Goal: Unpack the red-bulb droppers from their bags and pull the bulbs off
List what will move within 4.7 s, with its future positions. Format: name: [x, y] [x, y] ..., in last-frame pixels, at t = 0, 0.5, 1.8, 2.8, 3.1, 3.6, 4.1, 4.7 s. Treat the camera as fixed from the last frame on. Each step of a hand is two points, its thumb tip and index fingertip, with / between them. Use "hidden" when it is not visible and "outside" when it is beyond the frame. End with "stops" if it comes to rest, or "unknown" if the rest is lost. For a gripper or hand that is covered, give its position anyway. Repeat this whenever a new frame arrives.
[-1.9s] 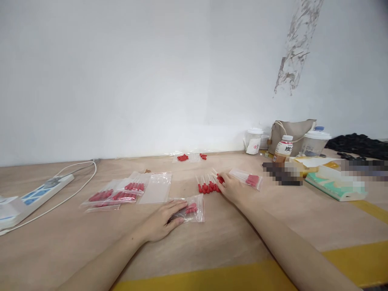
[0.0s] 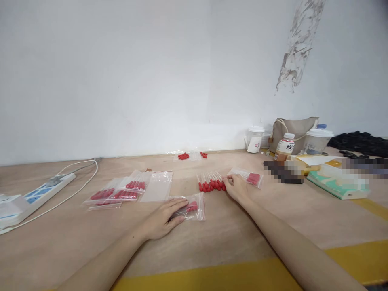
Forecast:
clear zip bag: [189, 207] [189, 207] [191, 205] [188, 213] [188, 213] [186, 217] [158, 186] [161, 178]
clear zip bag: [247, 177] [247, 177] [247, 177] [247, 177] [243, 174] [246, 176] [251, 161] [188, 210]
bunch of red-bulb droppers: [191, 207] [191, 207] [219, 181] [211, 182] stops
bunch of red-bulb droppers: [253, 178] [253, 178] [253, 178] [253, 178] [253, 178] [253, 178] [257, 161] [195, 210]
left hand: [184, 218]/[190, 202] [183, 218]/[190, 202] [183, 221]/[192, 206] [171, 196]/[169, 200] [174, 195]/[171, 195] [191, 213]/[193, 205] [163, 183]/[162, 174] [169, 181]/[171, 178]
right hand: [224, 177]/[225, 181] [229, 175]/[228, 179] [225, 177]/[223, 175] [213, 178]/[212, 177] [246, 172]/[254, 172] [251, 175]/[259, 174] [250, 159]/[253, 159] [198, 204]/[199, 207]

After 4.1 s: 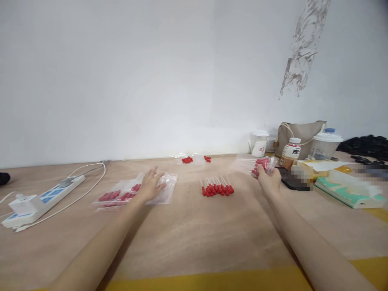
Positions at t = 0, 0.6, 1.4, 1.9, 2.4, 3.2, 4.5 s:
clear zip bag: [162, 188] [166, 181] [163, 183] stops
clear zip bag: [255, 166] [192, 213] [190, 219] [191, 220] [190, 217] [189, 222] [186, 213]
bunch of red-bulb droppers: [261, 166] [198, 213] [194, 217] [194, 222] [192, 217] [190, 222] [192, 214]
left hand: [168, 186]/[167, 177] [173, 184]/[175, 181] [197, 205]/[209, 200] [200, 209]/[204, 211] [193, 206]/[199, 207] unknown
right hand: [254, 163]/[258, 163] [202, 208]/[202, 211] [203, 215]/[203, 203] [195, 214]/[206, 201] [202, 215]/[199, 211] [204, 214]/[204, 219] [198, 217]/[197, 210]

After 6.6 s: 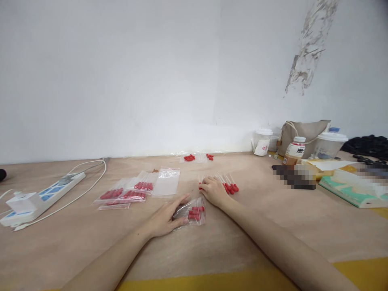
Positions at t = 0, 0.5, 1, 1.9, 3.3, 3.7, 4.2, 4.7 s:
bunch of red-bulb droppers: [195, 213] [195, 213] [201, 215] [210, 210] [214, 186] [209, 185] stops
left hand: [187, 220]/[189, 194] [187, 220]/[190, 195] [193, 225]/[196, 199] [194, 223]/[197, 201] unknown
right hand: [200, 189]/[200, 190] [207, 188]/[207, 191] [206, 223]/[200, 210] [210, 221]/[207, 213] [215, 175]/[209, 171] [206, 188]/[203, 187] [205, 185]/[207, 187] [204, 185]/[206, 187]

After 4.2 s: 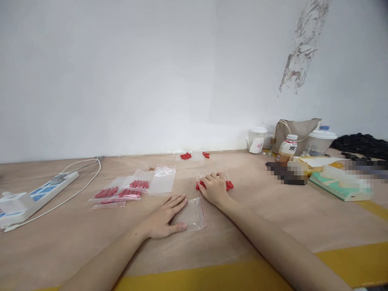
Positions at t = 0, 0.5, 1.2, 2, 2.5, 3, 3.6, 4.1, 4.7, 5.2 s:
clear zip bag: [191, 213] [191, 213] [190, 215] [168, 193] [160, 187] stops
clear zip bag: [141, 181] [141, 181] [141, 181] [141, 181] [139, 178] [135, 186] [199, 219] [202, 209] [205, 213] [213, 222]
bunch of red-bulb droppers: hidden hidden hidden hidden hidden [133, 184] [189, 216] [197, 204] [200, 207] [203, 214]
bunch of red-bulb droppers: hidden hidden hidden hidden hidden [131, 192] [190, 226] [197, 215] [201, 218] [202, 224]
right hand: [201, 183]/[202, 184] [199, 183]/[202, 184] [202, 226]/[197, 216] [207, 217]/[201, 210] [208, 216]/[202, 212] [208, 216]/[202, 211] [208, 227]/[201, 194] [204, 223]/[200, 193] [202, 204]/[194, 198] [194, 203]/[190, 208]

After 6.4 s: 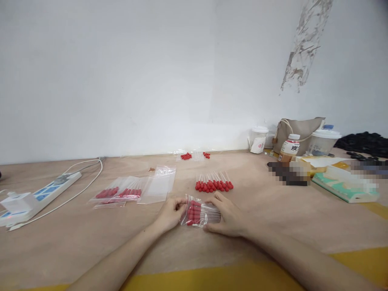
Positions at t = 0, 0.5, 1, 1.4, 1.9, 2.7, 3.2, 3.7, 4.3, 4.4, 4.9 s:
bunch of red-bulb droppers: [195, 208] [197, 206] [199, 206] [198, 206] [193, 206] [162, 177] [190, 183] [193, 185] stops
bunch of red-bulb droppers: [193, 218] [196, 216] [198, 212] [200, 211] [197, 209] [195, 207] [195, 207] [196, 208] [197, 210] [196, 211] [194, 214]
left hand: [191, 205]/[196, 205] [195, 213]/[200, 204] [197, 213]/[202, 205] [194, 209]/[196, 210] [193, 208]/[193, 208] [164, 178]/[162, 178] [190, 187]/[192, 186] [189, 191]/[191, 181] [195, 213]/[200, 206] [199, 216]/[203, 207] [193, 215]/[203, 206]
right hand: [208, 229]/[205, 206] [213, 216]/[209, 204] [213, 211]/[211, 203] stops

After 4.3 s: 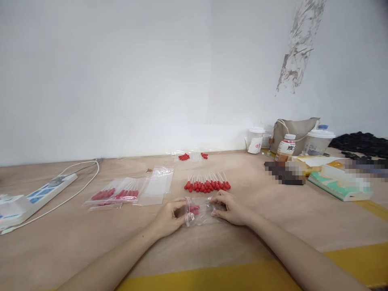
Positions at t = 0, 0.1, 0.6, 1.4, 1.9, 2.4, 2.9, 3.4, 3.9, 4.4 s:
clear zip bag: [202, 211] [203, 212] [202, 211] [200, 209] [199, 211] [201, 212] [201, 212] [197, 218] [186, 222] [153, 185]
bunch of red-bulb droppers: [194, 211] [193, 212] [191, 215] [149, 182] [188, 183] [187, 185] stops
left hand: [192, 214]/[197, 207] [196, 216]/[200, 208] [190, 215]/[200, 207] [151, 185]/[151, 178] [185, 182]/[193, 181] [188, 188]/[193, 174] [193, 193]/[189, 179] [192, 222]/[195, 201] [178, 215]/[181, 201] [148, 192]/[146, 190]
right hand: [214, 214]/[209, 205] [213, 214]/[209, 204] [213, 213]/[210, 204] [212, 214]/[210, 205] [212, 213]/[210, 205] [212, 213]/[210, 205] [213, 214]/[210, 206] [211, 225]/[204, 207] stops

